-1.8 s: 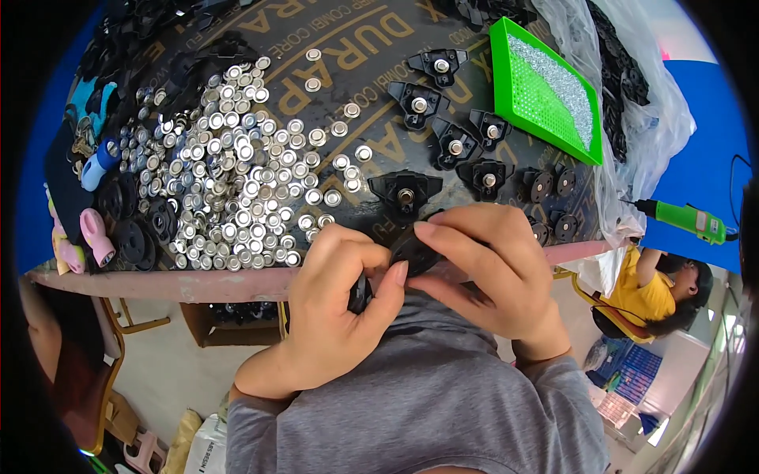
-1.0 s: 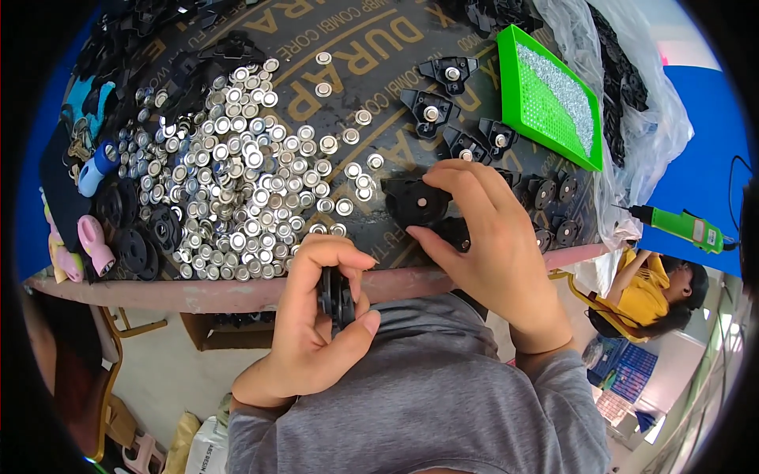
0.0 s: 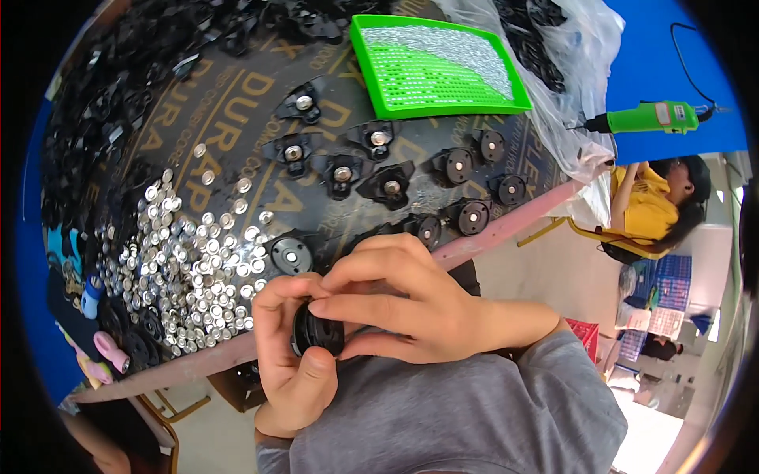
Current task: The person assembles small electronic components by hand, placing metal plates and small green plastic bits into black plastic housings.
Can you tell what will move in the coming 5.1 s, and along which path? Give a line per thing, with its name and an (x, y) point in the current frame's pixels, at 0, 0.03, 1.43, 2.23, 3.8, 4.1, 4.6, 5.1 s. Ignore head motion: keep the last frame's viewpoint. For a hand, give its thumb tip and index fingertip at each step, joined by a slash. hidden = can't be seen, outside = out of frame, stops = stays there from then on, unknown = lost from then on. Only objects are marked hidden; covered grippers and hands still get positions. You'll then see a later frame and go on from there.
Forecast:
black plastic disc: (327, 328) (334, 326) (389, 188) (401, 177) (396, 179) (401, 179) stops
stack of black plastic discs: (307, 329) (315, 327) (265, 269) (273, 270) (188, 291) (196, 285) stops
left hand: (317, 365)/(297, 272) (324, 360)/(304, 269) (302, 245)/(256, 203) (310, 252)/(270, 207) (196, 252)/(182, 226) (209, 253)/(192, 226) (213, 254)/(192, 230) (209, 263)/(192, 232)
right hand: (355, 355)/(325, 304) (360, 353)/(331, 302) (404, 213)/(389, 164) (416, 198)/(407, 152) (418, 178)/(411, 154) (411, 176)/(407, 151) (418, 210)/(401, 156) (430, 199)/(401, 154)

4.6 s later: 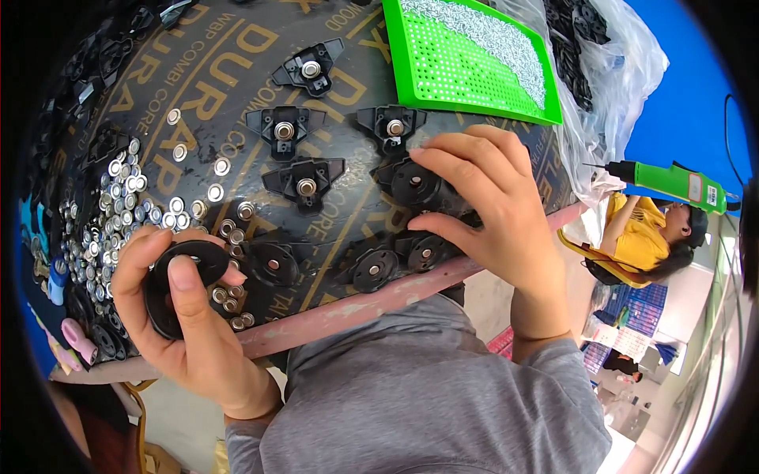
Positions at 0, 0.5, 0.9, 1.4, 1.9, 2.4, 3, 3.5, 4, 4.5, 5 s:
black plastic disc: (194, 262) (193, 263) (194, 263) (196, 262) (198, 263) (241, 283) (329, 241) (333, 245) (315, 190) (320, 197) (348, 255)
stack of black plastic discs: (163, 303) (163, 302) (163, 301) (163, 301) (166, 305) (187, 327) (256, 310) (239, 322) (160, 323) (174, 315) (237, 340)
left hand: (178, 265)/(153, 229) (174, 273)/(153, 232) (176, 273)/(157, 230) (180, 263)/(157, 231) (183, 263)/(160, 231) (229, 280)/(195, 253) (313, 283)/(281, 248) (291, 289)/(257, 267) (186, 287)/(174, 267) (221, 281)/(176, 254) (343, 347)/(274, 276)
right hand: (427, 218)/(422, 155) (442, 207)/(422, 153) (441, 206)/(414, 156) (438, 203)/(419, 150) (438, 205)/(418, 154) (448, 212)/(468, 146) (357, 264)/(359, 218) (361, 267)/(340, 202) (341, 218)/(318, 158) (344, 226)/(315, 156) (346, 264)/(317, 206)

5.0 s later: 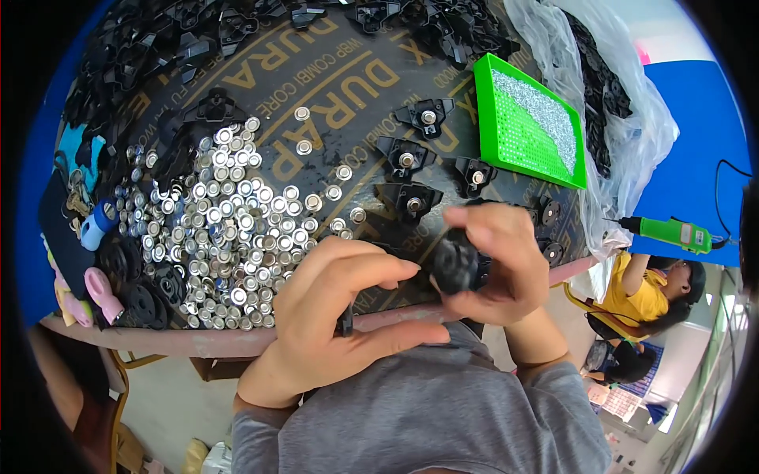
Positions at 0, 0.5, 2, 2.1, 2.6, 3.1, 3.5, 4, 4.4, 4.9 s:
black plastic disc: (457, 261) (498, 257) hidden hidden hidden hidden hidden hidden hidden hidden
stack of black plastic discs: (345, 320) (321, 313) (187, 430) (300, 416) (413, 296) (441, 317) (441, 272) (414, 210) (416, 206) (422, 205)
left hand: (436, 334)/(409, 266) (408, 311)/(379, 265) (137, 454)/(111, 332) (267, 460)/(260, 303) (399, 324)/(389, 279) (416, 317)/(429, 308) (432, 283)/(425, 250) (366, 236)/(374, 175) (367, 239)/(376, 177) (367, 239)/(379, 178)
right hand: (439, 272)/(459, 220) (482, 315)/(490, 203) (375, 383)/(376, 373) (378, 379)/(376, 355) (424, 312)/(424, 283) (454, 314)/(466, 302) (440, 287)/(468, 247) (428, 234)/(423, 184) (426, 233)/(428, 185) (427, 233)/(437, 182)

